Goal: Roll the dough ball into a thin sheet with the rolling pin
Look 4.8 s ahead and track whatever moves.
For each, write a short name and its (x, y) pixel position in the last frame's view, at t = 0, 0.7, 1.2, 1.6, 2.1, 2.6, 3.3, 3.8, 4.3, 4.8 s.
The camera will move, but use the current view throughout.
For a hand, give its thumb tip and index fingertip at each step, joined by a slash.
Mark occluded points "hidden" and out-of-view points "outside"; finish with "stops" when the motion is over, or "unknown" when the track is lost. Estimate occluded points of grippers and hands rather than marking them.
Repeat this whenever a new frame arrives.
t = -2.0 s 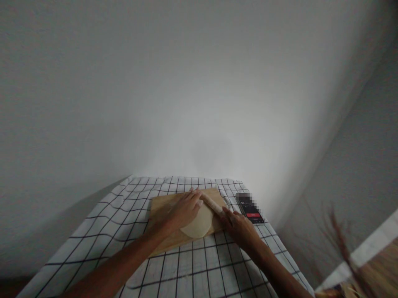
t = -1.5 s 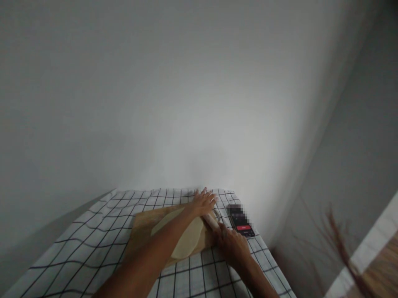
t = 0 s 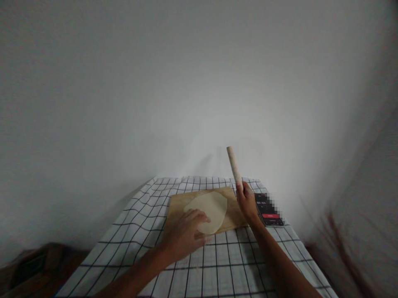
wooden rolling pin: (237, 176) (241, 175) (243, 175) (243, 174) (229, 192) (222, 220) (231, 213) (225, 220) (230, 218) (229, 216)
flat dough sheet: (206, 213) (206, 199) (204, 202) (203, 203) stops
left hand: (206, 234)/(210, 220) (204, 193)/(209, 196) unknown
right hand: (240, 183)/(236, 187) (245, 184)/(240, 186) (246, 183)/(242, 187) (244, 184)/(241, 187) (237, 202)/(240, 203) (238, 232)/(237, 220) (247, 225)/(243, 222) (243, 234)/(241, 230) (245, 228)/(243, 227) (246, 229)/(244, 226)

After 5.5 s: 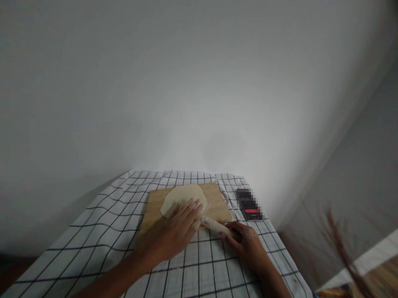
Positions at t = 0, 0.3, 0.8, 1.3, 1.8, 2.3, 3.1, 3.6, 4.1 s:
wooden rolling pin: (210, 223) (217, 216) (220, 214) (210, 217) (213, 213) (215, 209) (199, 226) (209, 214) (217, 210)
left hand: (195, 226)/(207, 211) (216, 197)/(219, 189) (229, 190)/(230, 189) (204, 199)/(210, 192) (215, 188)/(218, 185) (222, 183)/(223, 184) (176, 238)/(187, 215) (203, 199)/(209, 193) (220, 187)/(224, 185)
right hand: (226, 234)/(224, 229) (230, 227)/(226, 225) (230, 233)/(228, 216) (228, 237)/(220, 219) (226, 232)/(223, 221) (227, 229)/(224, 217) (222, 243)/(216, 231) (225, 231)/(223, 224) (227, 226)/(225, 221)

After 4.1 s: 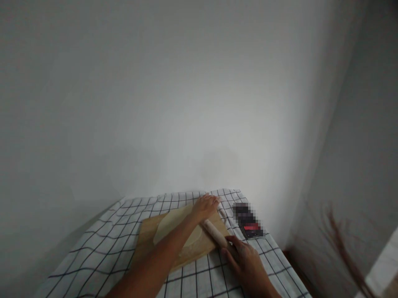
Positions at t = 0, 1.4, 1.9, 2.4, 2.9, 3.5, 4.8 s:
wooden rolling pin: (215, 233) (215, 231) (209, 244) (203, 246) (218, 231) (215, 236) (215, 197)
left hand: (217, 205)/(221, 202) (218, 210)/(221, 205) (196, 238)/(204, 225) (185, 261)/(196, 236) (220, 211)/(224, 203) (211, 217)/(214, 212) (174, 211)/(178, 209)
right hand: (227, 250)/(225, 244) (230, 245)/(229, 244) (225, 262)/(222, 252) (223, 263)/(221, 256) (229, 246)/(229, 241) (228, 254)/(227, 244) (212, 208)/(214, 208)

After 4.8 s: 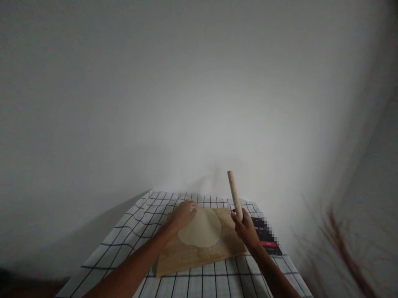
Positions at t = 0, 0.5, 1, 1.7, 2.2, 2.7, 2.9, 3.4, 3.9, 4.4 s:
wooden rolling pin: (237, 204) (230, 202) (231, 204) (234, 205) (238, 200) (233, 204) (233, 203) (232, 204) (228, 205) (202, 226)
flat dough sheet: (200, 228) (197, 231) (199, 231) (209, 206) (206, 228) (205, 233) stops
left hand: (195, 210)/(198, 208) (208, 210)/(206, 206) (207, 211)/(206, 213) (211, 185)/(212, 185) (213, 207)/(214, 206) (205, 212)/(206, 211) (202, 214)/(202, 212) (204, 206)/(202, 208) (189, 208)/(190, 206) (207, 199)/(211, 198)
right hand: (234, 214)/(233, 215) (228, 214)/(230, 217) (229, 214)/(229, 216) (231, 213)/(230, 215) (236, 209)/(235, 212) (233, 212)/(231, 217) (233, 212)/(231, 217) (232, 212)/(230, 216) (230, 215)/(230, 219) (215, 236)/(215, 231)

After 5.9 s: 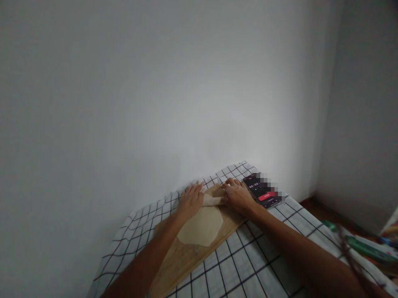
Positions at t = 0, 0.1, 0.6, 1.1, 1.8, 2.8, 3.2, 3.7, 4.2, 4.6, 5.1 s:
wooden rolling pin: (213, 201) (212, 203) (209, 209) (213, 191) (207, 214) (212, 189) (211, 203) (209, 215) (223, 199) (228, 196) (221, 225)
left hand: (201, 195)/(205, 187) (200, 201)/(203, 190) (199, 215)/(202, 200) (205, 180)/(205, 183) (191, 233)/(195, 213) (201, 185)/(205, 183) (195, 206)/(199, 195) (196, 219)/(202, 206) (213, 197)/(215, 187) (216, 183)/(220, 179) (199, 214)/(207, 200)
right hand: (225, 195)/(222, 188) (224, 198)/(221, 190) (219, 198)/(220, 198) (223, 189)/(222, 187) (215, 195)/(210, 196) (220, 190)/(220, 189) (221, 185)/(221, 195) (211, 224)/(212, 213) (230, 202)/(230, 196) (230, 193)/(235, 195) (222, 238)/(235, 232)

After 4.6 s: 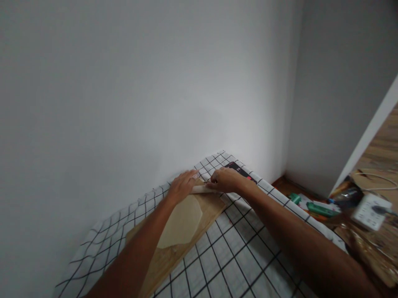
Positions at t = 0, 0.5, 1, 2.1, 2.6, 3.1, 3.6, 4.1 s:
wooden rolling pin: (206, 189) (199, 219) (212, 203) (198, 235) (221, 204) (212, 202) (210, 216) (217, 196)
left hand: (194, 177)/(198, 172) (176, 213)/(184, 197) (199, 180)/(204, 172) (178, 227)/(178, 210) (210, 178)/(212, 171) (190, 173)/(199, 168) (191, 198)/(194, 187) (207, 169)/(209, 169)
right hand: (208, 185)/(213, 187) (199, 234)/(213, 224) (200, 202)/(206, 198) (185, 235)/(200, 229) (207, 195)/(220, 198) (207, 208)/(210, 207) (193, 221)/(213, 216) (202, 196)/(208, 193)

